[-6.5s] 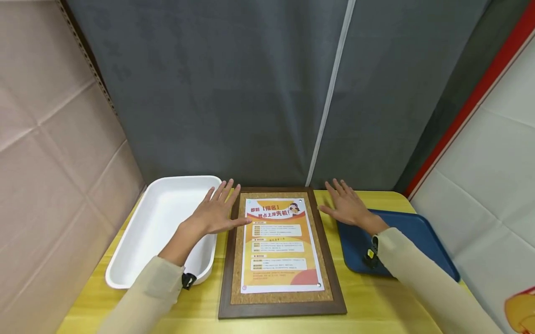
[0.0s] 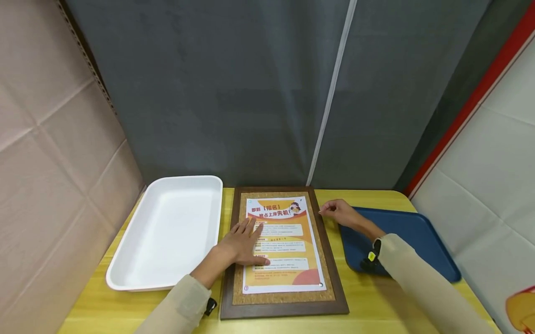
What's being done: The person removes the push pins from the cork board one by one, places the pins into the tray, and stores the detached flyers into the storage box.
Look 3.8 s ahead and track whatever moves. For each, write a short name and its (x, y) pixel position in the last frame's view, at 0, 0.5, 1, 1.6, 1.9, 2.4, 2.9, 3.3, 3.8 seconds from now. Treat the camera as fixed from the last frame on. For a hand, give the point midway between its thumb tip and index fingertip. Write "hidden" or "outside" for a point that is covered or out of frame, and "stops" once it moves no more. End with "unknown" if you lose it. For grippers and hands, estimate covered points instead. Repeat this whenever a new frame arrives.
white push pin: (319, 213) (333, 217) (344, 218) (350, 220) (349, 220) (349, 220) (349, 220) hidden hidden
right hand: (323, 214) (335, 218) (345, 219) (351, 223) (352, 224) (352, 221) (344, 213) (332, 208) (319, 205)

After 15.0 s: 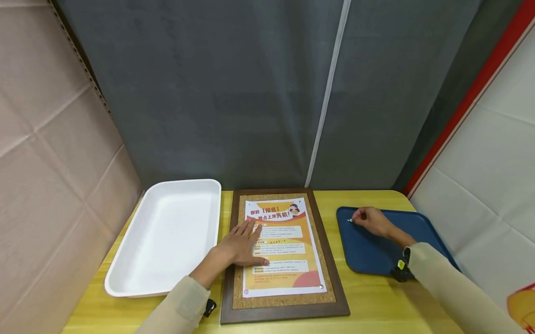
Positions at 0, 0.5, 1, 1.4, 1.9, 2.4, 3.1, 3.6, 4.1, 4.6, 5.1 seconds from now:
right hand: (355, 223) (354, 224) (355, 222) (355, 222) (346, 223) (338, 230) (326, 252) (321, 270) (322, 284) stops

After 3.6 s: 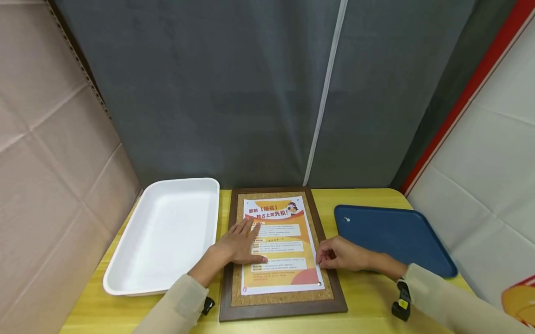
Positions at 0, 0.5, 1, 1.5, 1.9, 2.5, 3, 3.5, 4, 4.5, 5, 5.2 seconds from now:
white push pin: (319, 283) (319, 283) (320, 283) (320, 283) (320, 284) (320, 284) (320, 284) (320, 284) (321, 284) (324, 271) (328, 255) (331, 249)
right hand: (319, 268) (320, 282) (320, 285) (320, 286) (321, 287) (321, 286) (321, 287) (324, 290) (323, 287) (326, 275) (331, 259) (335, 252)

